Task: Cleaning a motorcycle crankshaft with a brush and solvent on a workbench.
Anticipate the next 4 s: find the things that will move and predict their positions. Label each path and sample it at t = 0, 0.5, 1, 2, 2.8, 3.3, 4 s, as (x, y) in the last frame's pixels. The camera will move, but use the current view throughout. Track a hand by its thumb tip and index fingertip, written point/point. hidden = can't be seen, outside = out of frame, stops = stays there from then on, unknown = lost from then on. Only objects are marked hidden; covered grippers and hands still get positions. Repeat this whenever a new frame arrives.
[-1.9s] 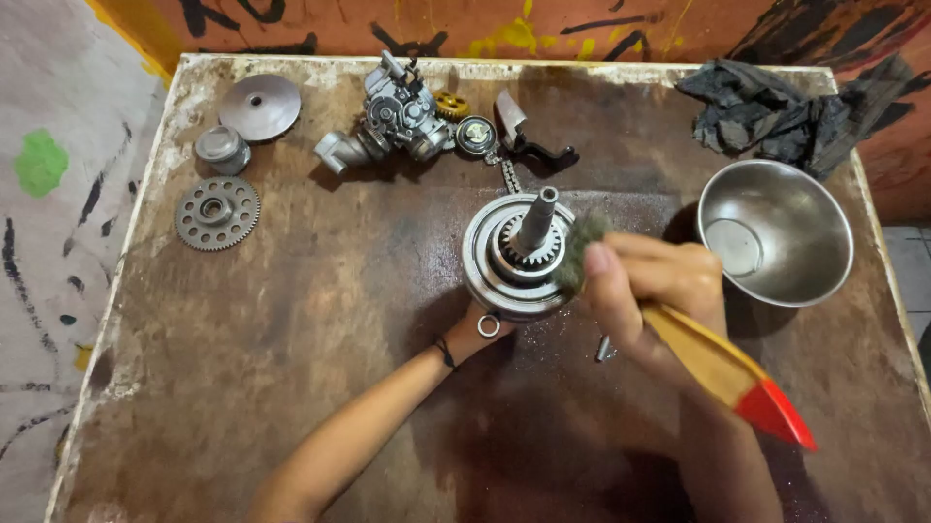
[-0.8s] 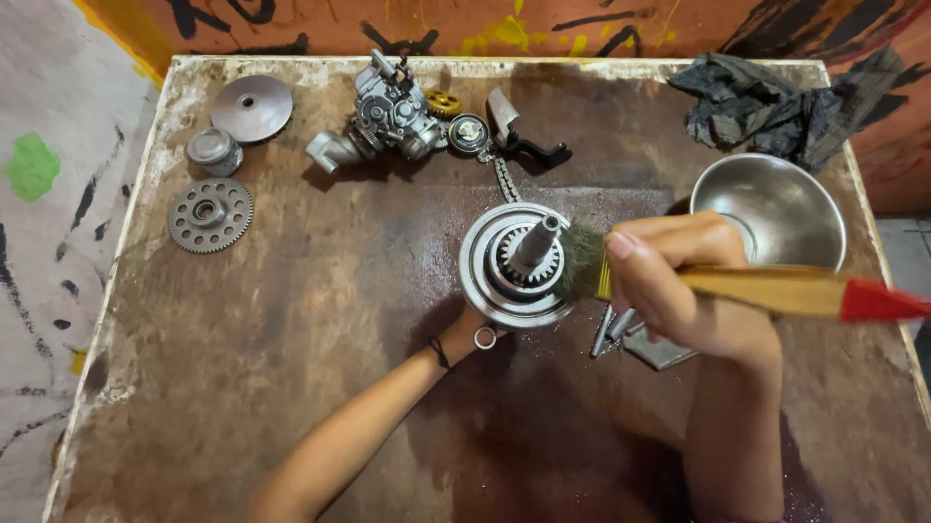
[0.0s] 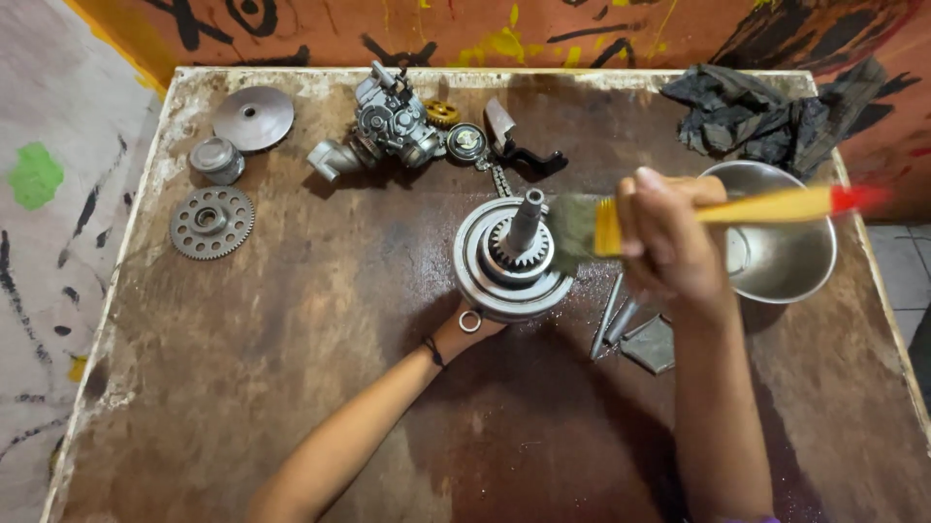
steel motorcycle crankshaft: (514, 259) (497, 246) (515, 257) (515, 260) (525, 257) stops
paintbrush with red-tipped yellow handle: (706, 212) (692, 245) (701, 247) (750, 277) (725, 344) (699, 351) (706, 303)
right hand: (649, 173)/(648, 249) (627, 197)/(639, 280) (640, 184)/(636, 262) (702, 235)/(690, 320) (698, 257)/(652, 338) (651, 285)/(622, 344) (661, 244)/(652, 322)

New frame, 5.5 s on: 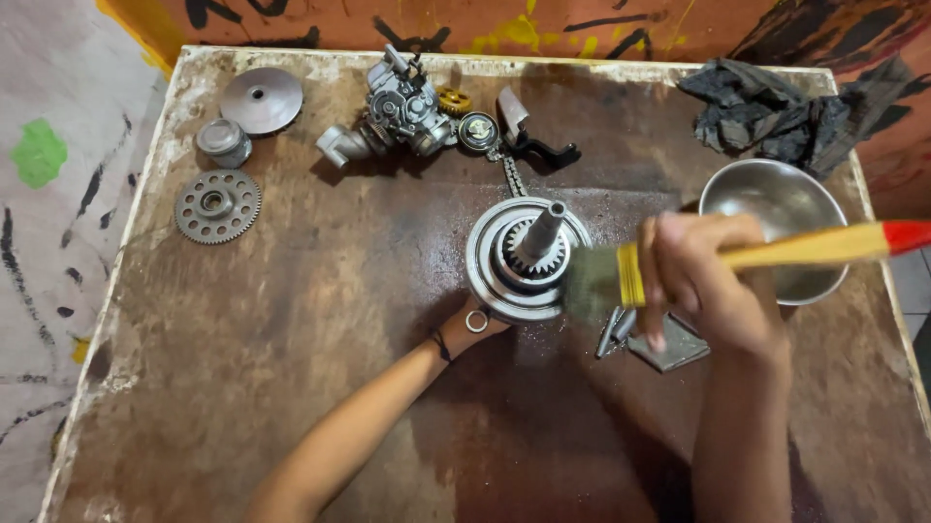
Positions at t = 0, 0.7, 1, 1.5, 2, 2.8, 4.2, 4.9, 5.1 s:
steel motorcycle crankshaft: (527, 259) (526, 258) (512, 257) (502, 256) (522, 254) (502, 267) (525, 233) (495, 251) (496, 257)
paintbrush with red-tipped yellow handle: (735, 257) (723, 237) (732, 260) (728, 270) (717, 279) (663, 347) (702, 267) (677, 307) (697, 266)
left hand: (519, 313)/(520, 295) (522, 309)/(523, 295) (517, 303)/(526, 287) (514, 301)/(523, 288) (536, 307)/(534, 288) (535, 305)/(539, 283) (545, 278)/(540, 255) (530, 281)/(533, 268) (522, 289)/(526, 276)
right hand: (676, 222)/(701, 301) (673, 203)/(701, 285) (668, 225)/(689, 307) (665, 202)/(655, 287) (658, 208)/(633, 287) (577, 266)/(594, 332) (651, 188)/(615, 249) (598, 244)/(597, 320) (639, 201)/(631, 290)

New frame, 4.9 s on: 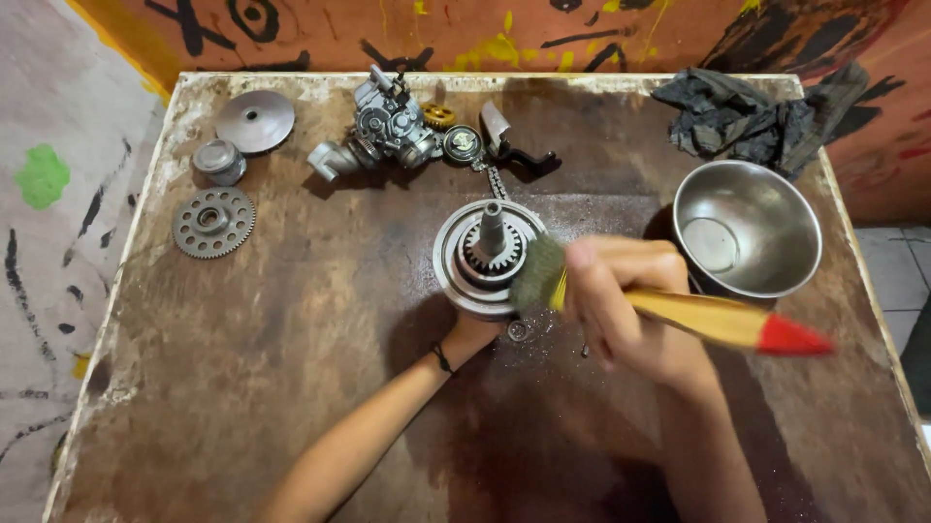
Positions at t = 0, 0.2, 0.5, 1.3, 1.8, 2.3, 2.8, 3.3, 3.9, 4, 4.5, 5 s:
steel motorcycle crankshaft: (490, 260) (492, 266) (505, 261) (518, 261) (530, 251) (520, 229) (510, 244) (527, 235) (496, 253) (495, 258) (512, 263) (515, 267)
paintbrush with red-tipped yellow handle: (658, 307) (676, 266) (682, 254) (708, 282) (710, 251) (695, 223) (637, 362) (678, 336) (772, 358) (766, 361) (605, 370) (593, 338)
left hand: (526, 289)/(529, 276) (518, 297)/(521, 284) (525, 297)/(521, 277) (519, 297)/(515, 277) (532, 287)/(530, 267) (533, 276)/(533, 260) (534, 278)/(533, 261) (545, 276)/(539, 252) (492, 272)/(469, 268) (476, 277)/(457, 269) (456, 280)/(457, 268) (460, 280)/(456, 270)
right hand: (580, 247)/(583, 321) (618, 206)/(614, 291) (630, 206)/(633, 291) (626, 258)/(666, 332) (647, 204)/(640, 276) (639, 191)/(617, 161) (585, 328)/(592, 290) (625, 301)/(622, 262) (732, 320)/(729, 286) (719, 323)/(717, 290) (568, 331)/(554, 284) (562, 315)/(544, 264)

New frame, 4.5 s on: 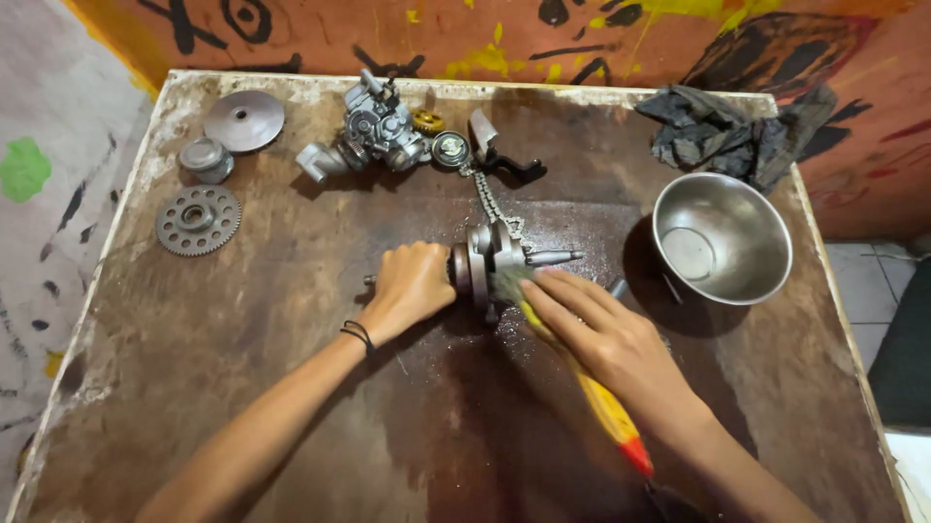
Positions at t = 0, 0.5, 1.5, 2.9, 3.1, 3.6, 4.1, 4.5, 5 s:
paintbrush with red-tipped yellow handle: (576, 369) (566, 339) (547, 383) (504, 197) (508, 235) (517, 209) (522, 239) (518, 205) (621, 198)
left hand: (435, 281)/(437, 270) (439, 282)/(436, 272) (437, 287)/(441, 270) (490, 327)/(466, 247) (489, 331)/(469, 246) (490, 328)/(464, 239) (486, 332)/(468, 244) (487, 330)/(464, 230) (484, 335)/(470, 245)
right hand: (541, 331)/(527, 284) (537, 315)/(519, 265) (513, 355)/(502, 315) (477, 189)/(503, 215) (484, 212)/(513, 237) (492, 196)/(497, 222) (492, 225)/(510, 247) (492, 183)/(499, 210) (583, 174)/(554, 210)

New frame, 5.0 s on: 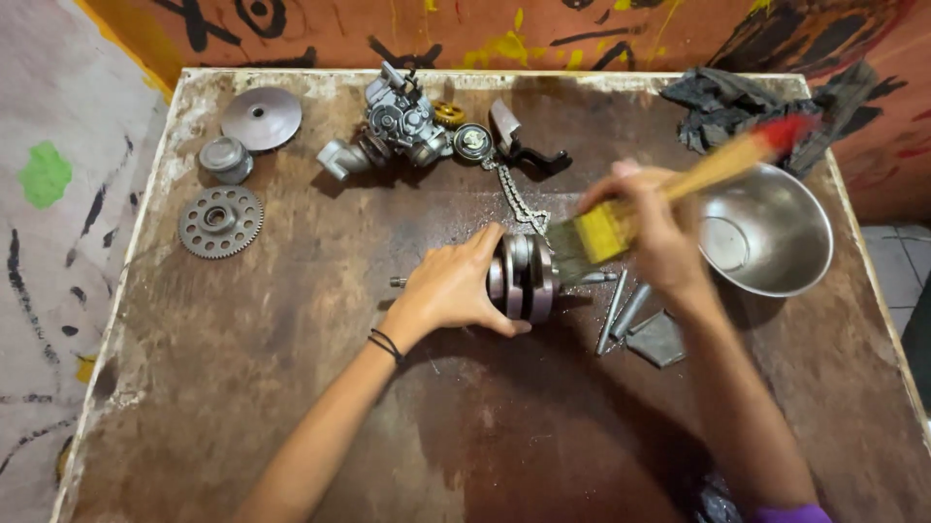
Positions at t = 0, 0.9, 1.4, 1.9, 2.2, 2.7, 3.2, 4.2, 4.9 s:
paintbrush with red-tipped yellow handle: (666, 192) (832, 170) (561, 230) (538, 197) (553, 270) (564, 312) (570, 308) (562, 255) (573, 208)
left hand: (517, 332)/(500, 240) (527, 331)/(499, 241) (518, 335)/(497, 232) (516, 338)/(497, 229) (518, 334)/(494, 248) (517, 340)/(500, 251) (527, 316)/(522, 215) (518, 324)/(508, 227) (525, 319)/(512, 225)
right hand: (626, 167)/(593, 205) (775, 141)/(785, 142) (529, 218)/(536, 214) (518, 201)/(543, 217) (527, 226)/(542, 244) (530, 267)/(546, 280) (542, 265)/(556, 284) (537, 236)/(552, 254) (547, 184)/(557, 211)

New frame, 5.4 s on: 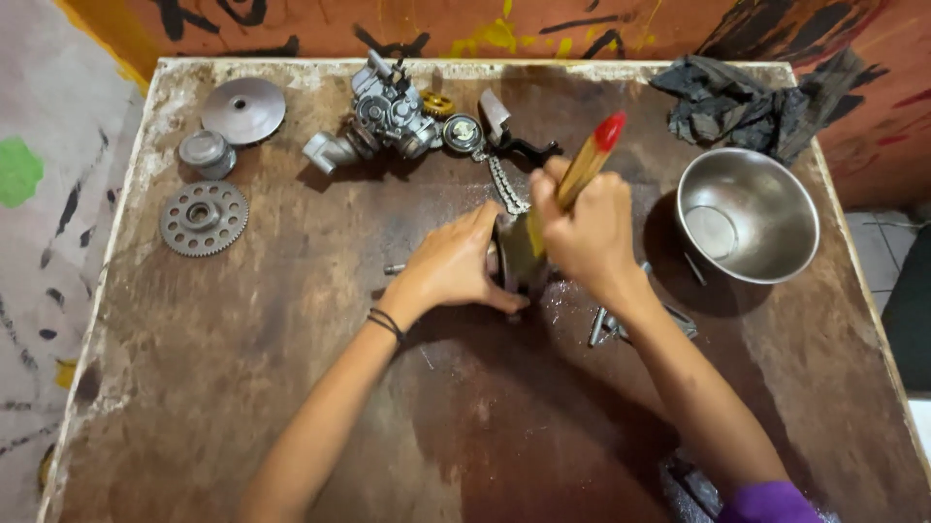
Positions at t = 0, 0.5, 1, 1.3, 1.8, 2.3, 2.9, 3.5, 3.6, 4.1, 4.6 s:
paintbrush with red-tipped yellow handle: (561, 196) (536, 246) (579, 193) (534, 215) (534, 257) (545, 316) (566, 287) (581, 298) (580, 264) (552, 245) (574, 199)
left hand: (517, 310)/(497, 226) (507, 319)/(501, 230) (516, 317)/(498, 219) (520, 311)/(495, 220) (516, 315)/(502, 225) (519, 310)/(499, 236) (522, 313)/(508, 230) (505, 311)/(512, 197) (523, 318)/(509, 205) (523, 295)/(491, 184) (521, 304)/(488, 183)
right hand: (541, 176)/(550, 199) (524, 222)/(537, 234) (547, 142)/(563, 174) (515, 178)/(527, 190) (513, 224)/(523, 225) (532, 278)/(531, 249) (540, 244)/(549, 223) (553, 266)/(554, 273) (548, 240)/(553, 256) (528, 222)/(549, 249) (547, 165)/(566, 198)

